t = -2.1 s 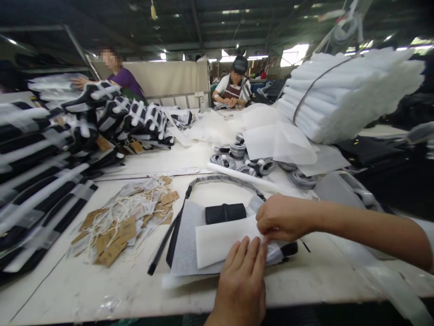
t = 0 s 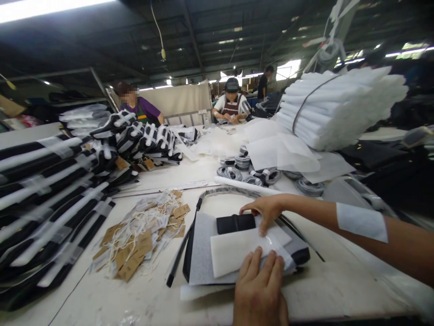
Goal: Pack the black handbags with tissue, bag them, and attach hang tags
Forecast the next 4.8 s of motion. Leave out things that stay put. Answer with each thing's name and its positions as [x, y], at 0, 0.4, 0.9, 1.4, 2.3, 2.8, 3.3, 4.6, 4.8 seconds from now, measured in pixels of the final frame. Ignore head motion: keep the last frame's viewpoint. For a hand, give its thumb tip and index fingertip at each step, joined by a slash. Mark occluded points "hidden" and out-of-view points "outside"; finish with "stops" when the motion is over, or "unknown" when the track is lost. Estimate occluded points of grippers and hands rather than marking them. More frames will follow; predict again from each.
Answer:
black handbag wrapped in tissue and foam: [241, 246] [241, 246] [241, 251] [243, 243] [236, 239] [234, 236] [234, 235] [238, 226] [254, 236]
narrow white tissue strip: hidden hidden hidden hidden hidden hidden hidden [280, 315] [270, 320]
left hand: [285, 291]/[282, 257] [280, 292]/[284, 259] [227, 280]/[238, 256] [214, 274]/[226, 253] [222, 280]/[224, 258] [209, 272]/[217, 255] [212, 270]/[218, 251] [216, 263]/[221, 243] [232, 277]/[243, 260]
right hand: [265, 239]/[241, 215] [255, 218]/[247, 211] [281, 271]/[264, 247] [271, 300]/[264, 302] [277, 312]/[271, 299] [332, 239]/[320, 227] unknown

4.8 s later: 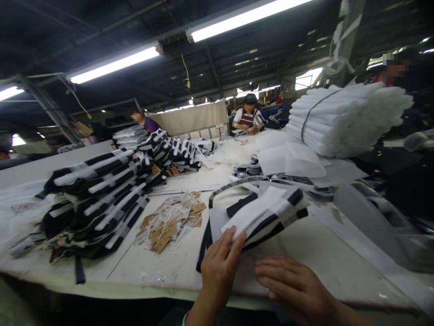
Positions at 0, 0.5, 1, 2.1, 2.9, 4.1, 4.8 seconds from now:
black handbag wrapped in tissue and foam: [252, 217] [268, 251] [272, 252] [293, 244] [293, 250] [270, 230] [270, 230]
narrow white tissue strip: [261, 274] [255, 221] [245, 218] [260, 250] [285, 294] [264, 267] [263, 274]
left hand: [235, 248]/[244, 234] [266, 282]/[278, 272] [285, 281]/[290, 278] [282, 294]/[284, 283] [276, 297]/[278, 279] [255, 263]/[258, 246] [252, 263]/[256, 246]
right hand: [273, 288]/[254, 278] [251, 213]/[250, 216] [236, 213]/[238, 212] [282, 281]/[264, 280] [263, 240]/[254, 232] [286, 307]/[266, 298] [285, 287]/[274, 273]

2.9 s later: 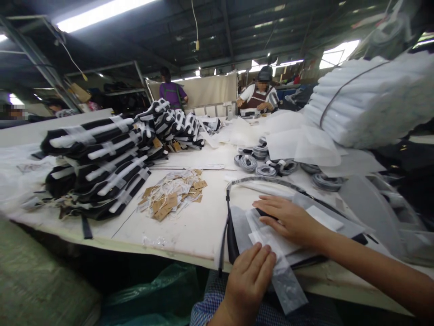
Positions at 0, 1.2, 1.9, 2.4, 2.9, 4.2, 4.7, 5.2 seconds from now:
black handbag wrapped in tissue and foam: [295, 234] [272, 213] stops
narrow white tissue strip: [279, 270] [261, 245] [260, 251] [260, 258] [256, 258] [249, 223] [245, 218] [249, 223]
left hand: [270, 272]/[275, 257] [252, 240]/[258, 226] [249, 240]/[256, 226] [253, 245]/[256, 227] [249, 241]/[259, 231] [245, 235]/[251, 231] unknown
right hand: [264, 221]/[255, 213] [277, 280]/[259, 270] [281, 265]/[272, 252] [259, 235]/[256, 231] [285, 281]/[258, 269] [254, 216]/[249, 223] [249, 217]/[250, 217] [248, 211]/[246, 207]

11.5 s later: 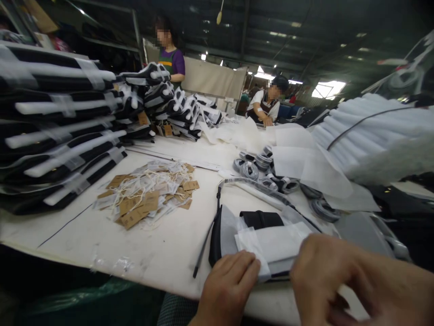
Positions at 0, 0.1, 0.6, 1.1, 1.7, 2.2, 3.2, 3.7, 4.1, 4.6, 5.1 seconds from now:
black handbag wrapped in tissue and foam: [270, 243] [267, 241] [275, 243] [274, 245] [273, 241] [279, 245] [280, 249] [280, 252] [281, 250] [279, 258] [265, 255]
narrow white tissue strip: [254, 251] [254, 250] [252, 253] [253, 255] [252, 250] [253, 253] [253, 253] [253, 253] [258, 254] [256, 272] [239, 261]
left hand: [257, 279]/[261, 263] [258, 278]/[262, 263] [254, 272]/[259, 262] [256, 275]/[259, 265] [254, 267]/[257, 262] [258, 273]/[259, 263] unknown
right hand: outside [281, 296]/[281, 294] [250, 247]/[248, 242] [246, 243]/[246, 234] [241, 242]/[240, 219] [237, 229]/[238, 217] [237, 227]/[225, 210] [232, 211]/[229, 210] [303, 239]/[287, 221] [321, 268]/[311, 240] [323, 269]/[314, 246]

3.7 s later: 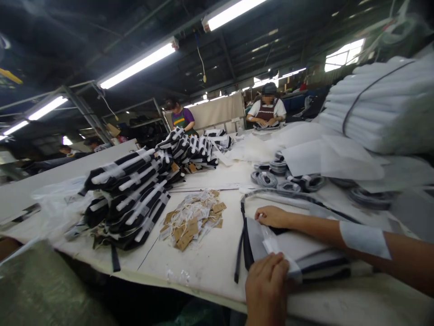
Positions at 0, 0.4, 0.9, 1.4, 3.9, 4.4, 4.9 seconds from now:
black handbag wrapped in tissue and foam: [302, 248] [304, 247] [305, 255] [300, 258] [301, 235] [304, 255] [306, 263]
narrow white tissue strip: [278, 254] [283, 253] [281, 268] [276, 268] [282, 249] [279, 272] [283, 279]
coiled strap wrapped in tissue: hidden hidden hidden hidden [364, 171] [340, 253] [337, 262]
left hand: [292, 279]/[290, 266] [288, 279]/[291, 262] [267, 254]/[267, 242] [251, 190]/[251, 193] [260, 185]/[262, 190] [267, 184]/[266, 192] [271, 187]/[269, 197]
right hand: [258, 222]/[256, 222] [321, 232]/[307, 219] [357, 260]/[344, 234] [367, 263]/[355, 241] [349, 178]/[344, 175] [351, 234]/[350, 244] [348, 268]/[330, 261]

